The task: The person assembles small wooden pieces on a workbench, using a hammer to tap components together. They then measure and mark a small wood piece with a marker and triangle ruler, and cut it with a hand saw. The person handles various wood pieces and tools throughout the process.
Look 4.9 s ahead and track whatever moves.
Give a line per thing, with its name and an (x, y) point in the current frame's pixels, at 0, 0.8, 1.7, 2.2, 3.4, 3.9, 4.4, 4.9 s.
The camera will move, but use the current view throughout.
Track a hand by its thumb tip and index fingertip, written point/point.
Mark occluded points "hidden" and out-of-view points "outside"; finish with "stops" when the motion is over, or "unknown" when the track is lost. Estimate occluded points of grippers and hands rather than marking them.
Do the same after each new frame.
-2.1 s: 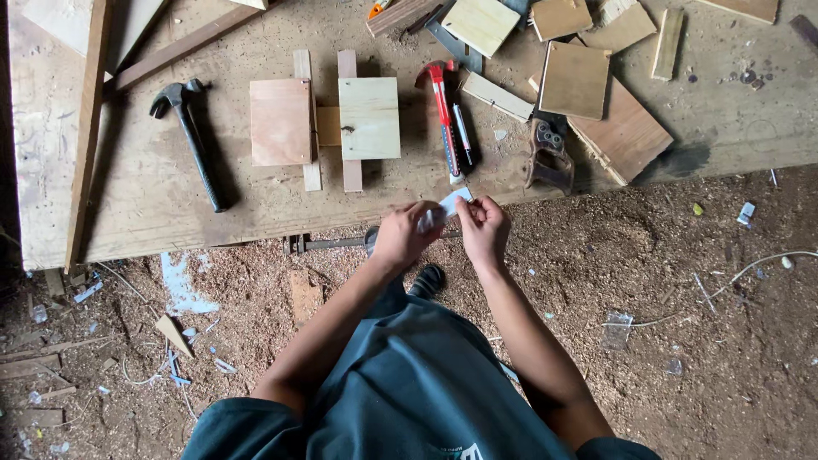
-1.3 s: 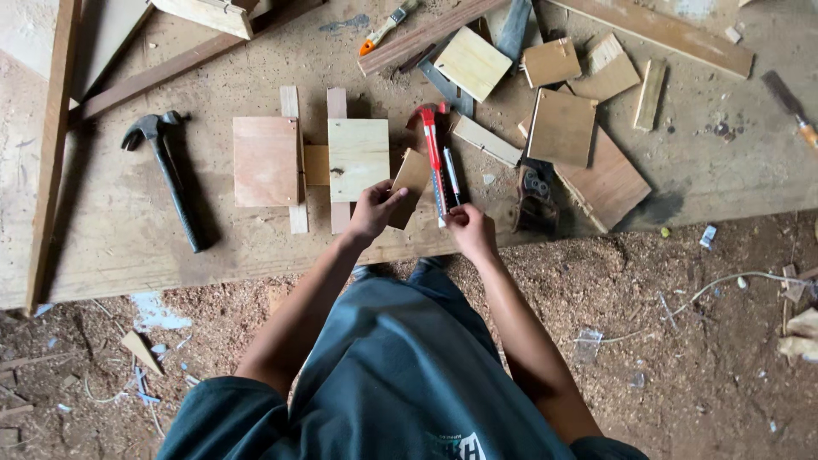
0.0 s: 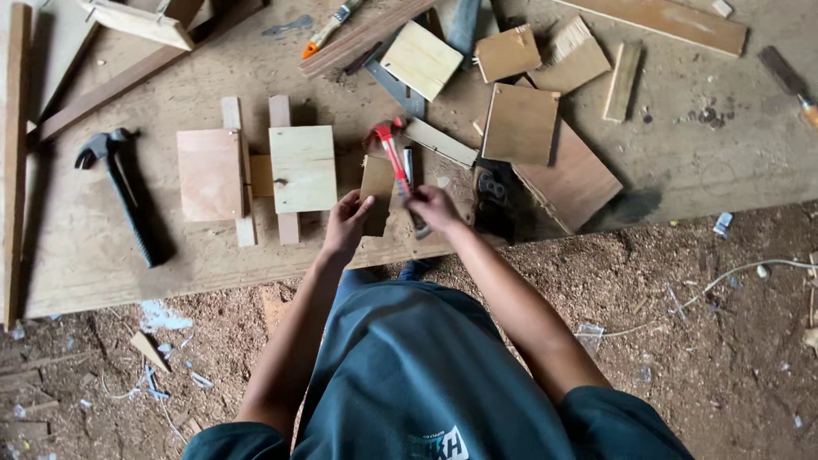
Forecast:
small brown rectangular wood piece: (376, 194) (395, 205) (391, 209) (361, 205) (399, 198) (422, 199) (420, 207) (416, 206)
red claw hammer: (397, 169) (368, 169) stops
white marker with black cap: (409, 169) (409, 169) (409, 169) (422, 166) (465, 229) (475, 228) (469, 224) (455, 221)
left hand: (371, 199)/(377, 193) (384, 211)/(392, 207) (390, 217)/(391, 210) (359, 206)/(363, 206) (387, 206)/(386, 195) (419, 212)/(417, 184) (418, 219)/(410, 190) (408, 216)/(400, 195)
right hand: (404, 203)/(407, 203) (410, 206)/(414, 203) (409, 203)/(416, 202) (410, 188)/(425, 191) (445, 228)/(445, 225) (452, 225)/(453, 223) (449, 224)/(451, 224) (432, 225)/(439, 224)

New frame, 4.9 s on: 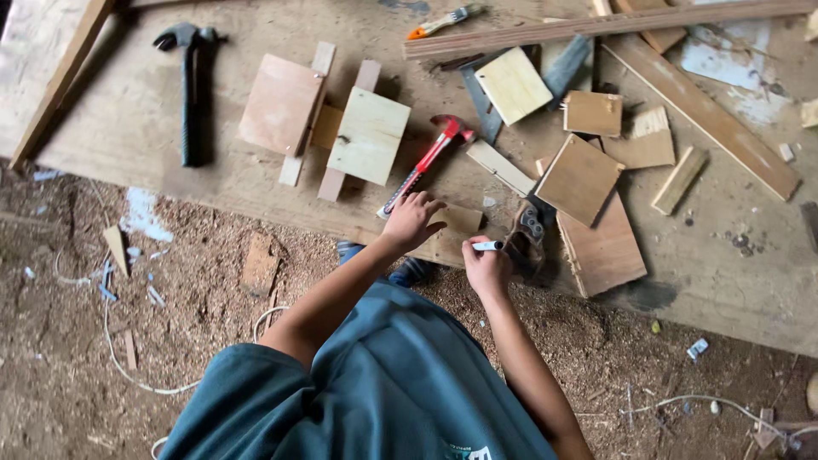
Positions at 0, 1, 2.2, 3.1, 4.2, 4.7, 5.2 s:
small brown rectangular wood piece: (458, 218) (418, 206) (418, 206) (418, 206) (418, 206) (508, 178) (495, 183)
white marker with black cap: (484, 245) (366, 298) (425, 292) (530, 234) (523, 224) (526, 208) (513, 200)
left hand: (445, 226)/(444, 205) (350, 284)/(364, 282) (388, 311)/(385, 312) (412, 257)/(411, 257) (421, 205)/(430, 204) (488, 199)/(488, 168) (488, 196)/(491, 171)
right hand: (465, 241)/(471, 243) (357, 314)/(362, 310) (408, 305)/(409, 311) (504, 230)/(498, 211) (502, 208)/(507, 203) (513, 192)/(521, 191) (506, 183)/(513, 179)

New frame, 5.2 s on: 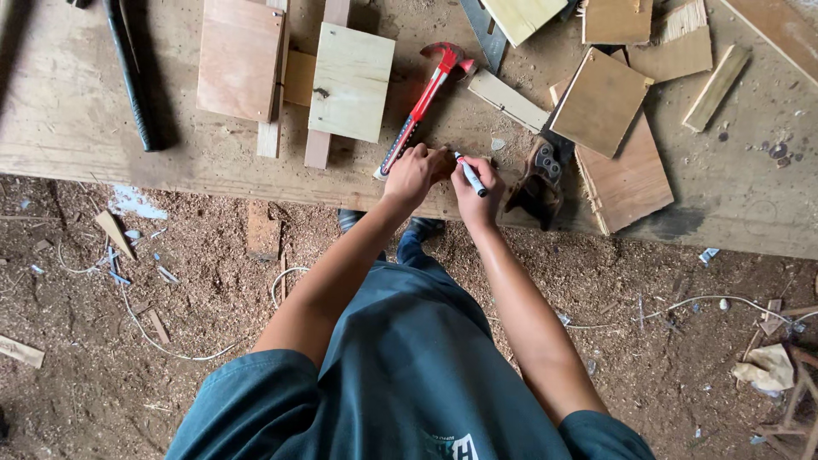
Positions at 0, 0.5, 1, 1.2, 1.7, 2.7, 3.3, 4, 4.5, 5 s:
white marker with black cap: (470, 175) (466, 180) (465, 210) (494, 199) (473, 151) (542, 92) stops
left hand: (441, 174)/(444, 145) (443, 169)/(446, 144) (441, 174)/(440, 138) (432, 170)/(432, 125) (432, 177)/(430, 117) (263, 297)/(257, 287) outside outside outside outside
right hand: (458, 164)/(465, 159) (455, 168)/(463, 165) (450, 197)/(458, 199) (473, 193)/(479, 188) (435, 169)/(440, 164) (278, 232)/(289, 221) outside outside outside outside

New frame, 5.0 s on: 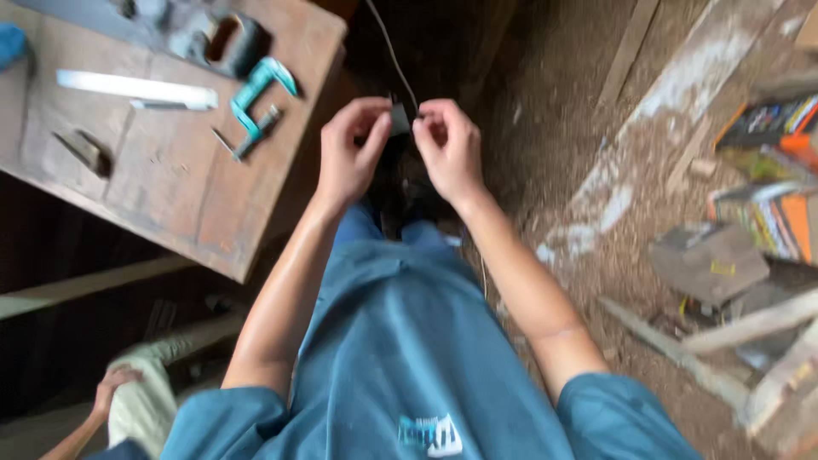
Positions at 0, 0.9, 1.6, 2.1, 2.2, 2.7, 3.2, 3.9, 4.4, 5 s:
hand saw with black and yellow handle: (147, 22) (287, 138) (717, 327) outside outside outside hidden hidden hidden hidden
left hand: (388, 126)/(385, 116) (408, 127)/(376, 123) (659, 365)/(676, 339) outside outside outside outside outside outside outside
right hand: (417, 131)/(423, 121) (440, 134)/(444, 117) (670, 354)/(760, 367) outside outside outside outside outside unknown

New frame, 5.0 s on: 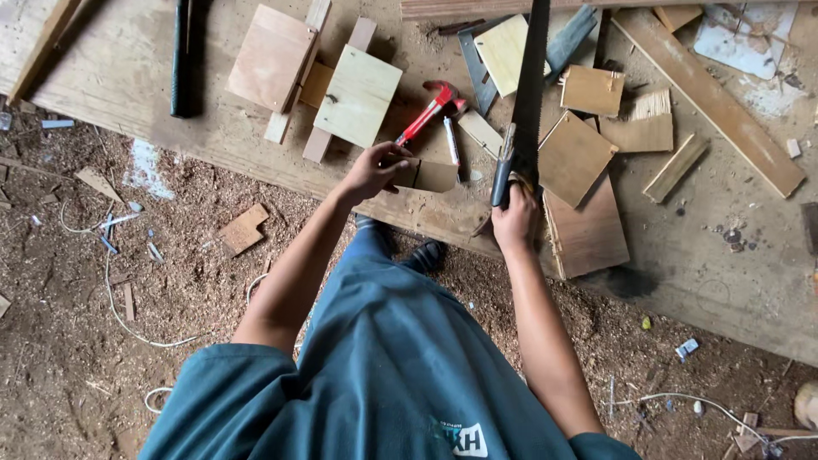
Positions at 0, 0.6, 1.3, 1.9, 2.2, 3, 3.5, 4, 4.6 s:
white marker with black cap: (452, 147) (452, 147) (448, 152) (463, 185) (658, 145) (449, 199) (449, 200) (447, 200) (439, 201)
left hand: (407, 166)/(410, 160) (418, 183)/(417, 175) (416, 202)/(420, 174) (430, 204)/(427, 210) (383, 210)/(377, 215) (416, 179)/(412, 169) (421, 182)/(412, 170) stops
right hand: (496, 194)/(504, 183) (492, 189)/(510, 175) (450, 174)/(458, 173) (441, 184)/(444, 196) (631, 118)/(637, 127) (437, 188)/(445, 186) (437, 189)/(443, 185) (436, 188)/(442, 185) (431, 192)/(435, 192)

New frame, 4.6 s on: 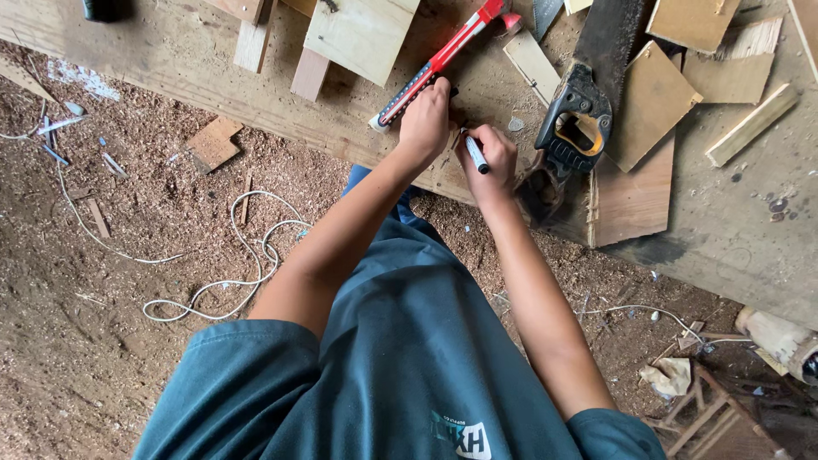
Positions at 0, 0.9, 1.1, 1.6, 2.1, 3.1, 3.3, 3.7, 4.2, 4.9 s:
small brown rectangular wood piece: (456, 138) (459, 136) (459, 135) (471, 141) (455, 110) stops
white marker with black cap: (476, 152) (481, 151) (480, 151) (478, 184) (555, 149) (527, 176) (529, 156) (510, 45) outside (478, 3)
left hand: (446, 118)/(442, 96) (450, 123)/(442, 100) (450, 123)/(443, 99) (448, 118)/(442, 98) (409, 115)/(398, 113) (481, 162)/(489, 149) (475, 152)/(484, 137) (449, 117)/(450, 93) (351, 24)/(356, 16) outside
right hand: (464, 137)/(470, 137) (470, 132)/(475, 129) (470, 134)/(473, 131) (461, 170)/(468, 168) (533, 132)/(536, 130) (501, 168)/(506, 161) (500, 154)/(501, 148) (481, 71)/(488, 95) (447, 28)/(464, 45) (469, 18)/(485, 28)

